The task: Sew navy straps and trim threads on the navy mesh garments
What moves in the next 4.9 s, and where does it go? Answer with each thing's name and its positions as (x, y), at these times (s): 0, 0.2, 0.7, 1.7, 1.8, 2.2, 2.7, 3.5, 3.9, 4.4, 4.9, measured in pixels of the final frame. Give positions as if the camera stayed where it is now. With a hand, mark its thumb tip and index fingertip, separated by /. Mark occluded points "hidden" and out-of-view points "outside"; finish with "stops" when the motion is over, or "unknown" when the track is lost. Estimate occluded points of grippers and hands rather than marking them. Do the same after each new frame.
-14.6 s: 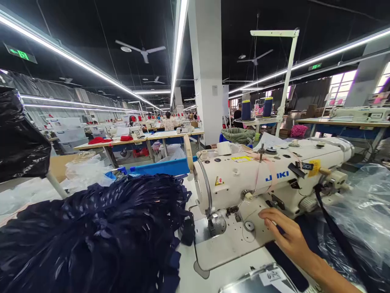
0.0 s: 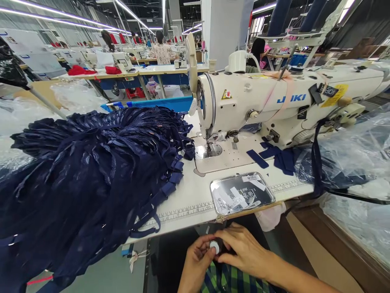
metal bobbin case: (213, 248) (212, 252) (217, 257) (221, 249) (221, 249) (224, 261) (226, 251) (214, 246) (215, 248) (217, 250) (218, 252)
small silver bobbin: (214, 247) (213, 252) (217, 256) (220, 249) (221, 249) (224, 260) (226, 249) hidden hidden hidden hidden
left hand: (218, 248)/(217, 239) (216, 252)/(216, 244) (215, 259)/(219, 250) (216, 249)/(223, 238) (220, 252)/(225, 242) (224, 264)/(228, 254) (227, 261)/(231, 248) (212, 253)/(218, 237) (211, 254)/(220, 241) (211, 255)/(222, 251) (213, 256)/(224, 253)
right hand: (218, 260)/(217, 246) (225, 245)/(226, 250) (223, 251)/(229, 268) (233, 244)/(234, 261) (235, 243)/(236, 259) (261, 230)/(261, 241) (224, 245)/(221, 239) (217, 246)/(217, 248) (218, 248)/(220, 250) (218, 252)/(220, 252) (219, 254)/(223, 254)

